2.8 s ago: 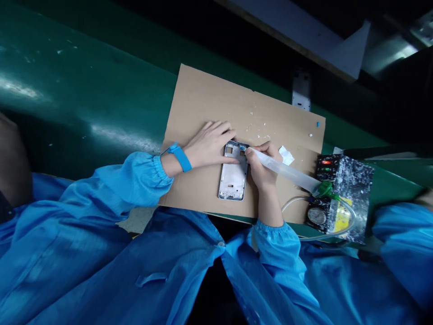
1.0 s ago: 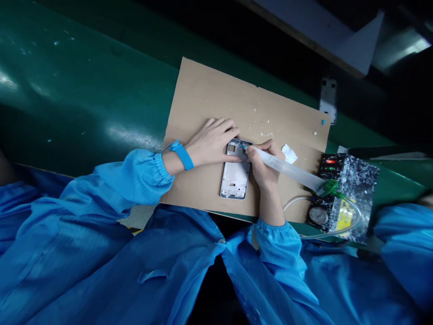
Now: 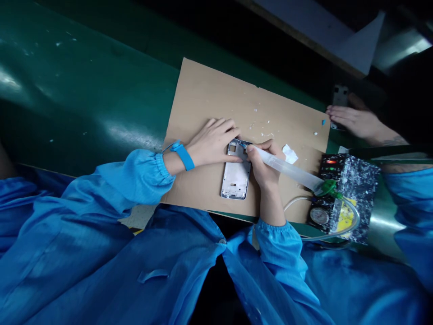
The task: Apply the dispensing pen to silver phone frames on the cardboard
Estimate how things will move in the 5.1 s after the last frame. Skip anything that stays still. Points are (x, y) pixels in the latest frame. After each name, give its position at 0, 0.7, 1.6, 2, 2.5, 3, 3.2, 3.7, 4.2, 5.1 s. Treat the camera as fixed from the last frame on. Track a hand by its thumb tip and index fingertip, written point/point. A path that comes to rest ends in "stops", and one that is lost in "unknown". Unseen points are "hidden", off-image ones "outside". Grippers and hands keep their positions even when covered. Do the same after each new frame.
silver phone frame: (236, 170) (236, 170) (239, 171) (220, 70) (239, 13) stops
translucent dispensing pen: (289, 170) (286, 169) (293, 172) (302, 180) (321, 203) (324, 213) (326, 211) (328, 210) (322, 206) (309, 197)
left hand: (241, 160)/(237, 142) (240, 160)/(237, 141) (240, 162)/(236, 142) (195, 71)/(183, 48) (199, 95)/(196, 90) (199, 97)/(195, 90) stops
right hand: (248, 144)/(254, 153) (248, 144)/(253, 151) (260, 142)/(260, 152) (280, 143)/(275, 152) (307, 160)/(296, 162) (299, 175)/(298, 181) (301, 176)/(300, 183) (301, 176)/(300, 183) (305, 173)/(302, 180) (299, 170)/(301, 171)

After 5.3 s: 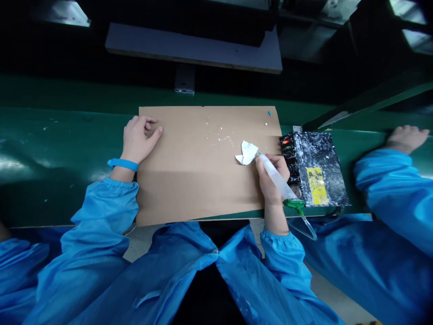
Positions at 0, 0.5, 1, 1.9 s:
translucent dispensing pen: (275, 178) (278, 185) (283, 185) (283, 189)
right hand: (258, 158)/(263, 158) (249, 166)/(253, 165) (255, 164)/(258, 167) (251, 169)/(254, 174)

